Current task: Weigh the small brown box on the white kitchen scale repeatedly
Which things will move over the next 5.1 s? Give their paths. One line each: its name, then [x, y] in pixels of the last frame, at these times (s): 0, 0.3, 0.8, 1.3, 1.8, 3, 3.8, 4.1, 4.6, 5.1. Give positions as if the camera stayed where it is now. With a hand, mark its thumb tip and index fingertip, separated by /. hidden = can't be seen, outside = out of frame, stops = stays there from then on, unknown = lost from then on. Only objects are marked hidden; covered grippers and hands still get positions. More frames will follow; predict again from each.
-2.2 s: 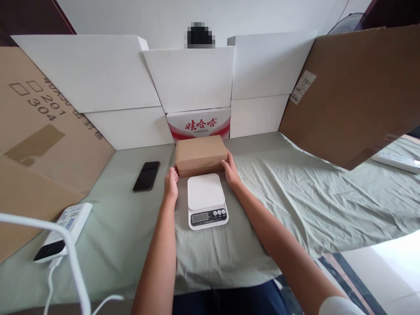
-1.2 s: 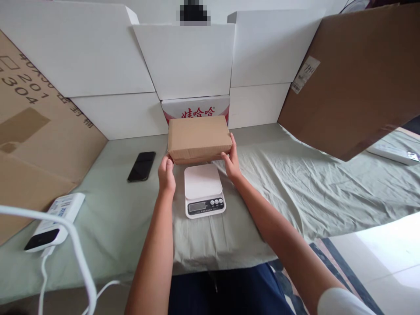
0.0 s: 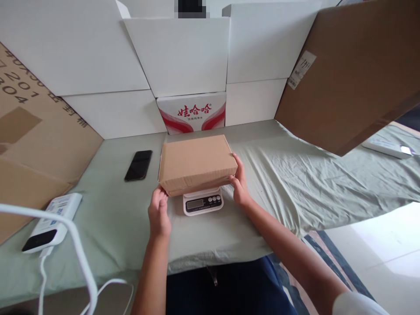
small brown cardboard box: [197, 164] [197, 164] [196, 164] [196, 164] [195, 160] [199, 143] stops
left hand: [162, 197]/[164, 181] [161, 199]/[163, 182] [139, 205]/[140, 184] [155, 201]/[159, 182] [153, 193]/[159, 174] [165, 154]/[171, 149] stops
right hand: [230, 175]/[231, 154] [230, 175]/[232, 154] [238, 171]/[243, 150] [233, 173]/[232, 151] [233, 171]/[230, 148] [223, 145]/[230, 134] [221, 146]/[223, 136] stops

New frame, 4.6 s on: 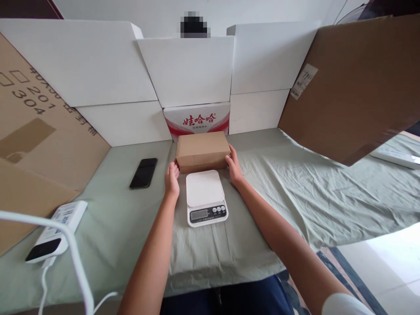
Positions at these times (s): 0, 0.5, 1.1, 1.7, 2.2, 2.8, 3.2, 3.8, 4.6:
small brown cardboard box: [203, 151] [202, 151] [203, 149] [202, 171] [202, 172] [203, 173] [200, 161] [199, 152] [199, 152]
left hand: [170, 161]/[177, 158] [170, 161]/[177, 158] [172, 163]/[177, 157] [161, 211]/[165, 193] [163, 208]/[167, 189] [152, 211]/[159, 188] [148, 193]/[162, 173] [161, 163]/[171, 159] [160, 162]/[173, 159]
right hand: [226, 155]/[227, 144] [226, 155]/[227, 144] [226, 156]/[229, 141] [237, 185]/[238, 164] [240, 184]/[237, 164] [245, 181]/[245, 161] [241, 172]/[237, 152] [227, 155]/[229, 142] [226, 157]/[225, 146]

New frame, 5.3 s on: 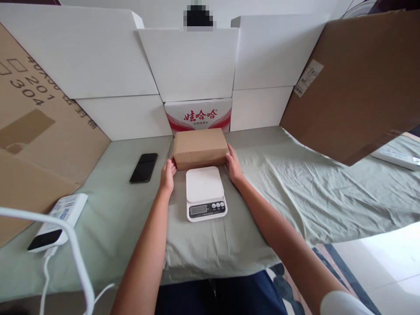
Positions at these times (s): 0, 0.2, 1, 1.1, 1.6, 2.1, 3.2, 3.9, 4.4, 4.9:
small brown cardboard box: [200, 149] [200, 148] [203, 167] [201, 169] [202, 170] [202, 170] [200, 137] [200, 148] stops
left hand: [167, 157]/[175, 155] [169, 159]/[176, 155] [167, 212]/[170, 187] [166, 209]/[170, 186] [166, 210]/[170, 187] [161, 208]/[158, 183] [168, 159]/[172, 150] [170, 157]/[176, 154] stops
right hand: [226, 152]/[226, 144] [224, 153]/[224, 143] [231, 190]/[237, 166] [231, 189]/[236, 165] [232, 187]/[237, 164] [240, 183]/[244, 162] [229, 147]/[231, 131] [221, 151]/[225, 139] [221, 152]/[225, 141] [219, 154]/[222, 141]

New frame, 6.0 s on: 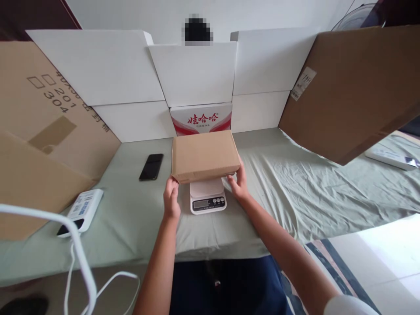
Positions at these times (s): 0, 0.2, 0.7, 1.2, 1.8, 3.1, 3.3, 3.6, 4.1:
small brown cardboard box: [205, 155] [206, 167] [206, 168] [206, 168] [206, 168] [206, 168] [205, 167] [206, 167] [200, 150]
left hand: [176, 185]/[177, 173] [177, 201]/[175, 184] [181, 205]/[176, 183] [181, 206]/[177, 183] [182, 206]/[178, 182] [179, 204]/[173, 182] [179, 205]/[173, 182] [179, 207]/[174, 183] [176, 182]/[173, 163]
right hand: [228, 176]/[233, 156] [232, 188]/[237, 167] [231, 186]/[235, 166] [231, 186]/[236, 166] [233, 184]/[237, 165] [238, 181]/[239, 163] [238, 181]/[239, 163] [240, 182]/[242, 161] [232, 159]/[232, 141]

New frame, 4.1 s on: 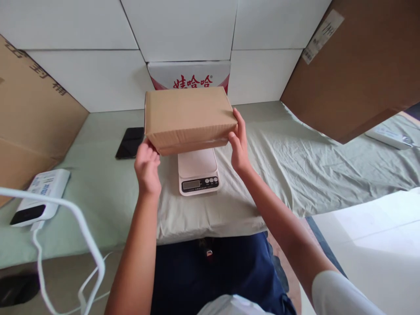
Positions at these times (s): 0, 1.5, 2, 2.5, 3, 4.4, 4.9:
small brown cardboard box: [190, 119] [192, 120] [193, 120] [193, 121] [193, 120] [194, 118] [200, 146]
left hand: [160, 159]/[155, 135] [167, 136]/[166, 127] [165, 135]/[164, 127] [165, 136]/[164, 127] [166, 138]/[165, 127] [168, 162]/[158, 137] [173, 187]/[162, 163]
right hand: [231, 130]/[232, 106] [216, 125]/[223, 112] [216, 126]/[221, 114] [215, 127]/[221, 113] [215, 127]/[219, 114] [222, 140]/[230, 118] [228, 165]/[235, 142]

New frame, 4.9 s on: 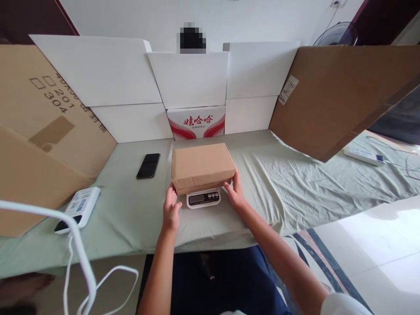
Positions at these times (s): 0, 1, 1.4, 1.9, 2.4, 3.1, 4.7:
small brown cardboard box: [203, 167] [202, 164] [201, 164] [198, 152] [198, 147] [198, 149] [199, 164]
left hand: [180, 201]/[173, 181] [178, 196]/[171, 177] [174, 195]/[170, 179] [166, 174]/[170, 163] unknown
right hand: [224, 181]/[229, 163] [223, 180]/[230, 161] [228, 177]/[236, 160] [220, 170]/[228, 148] [215, 155]/[221, 143] [215, 155]/[221, 143] [223, 179]/[229, 160]

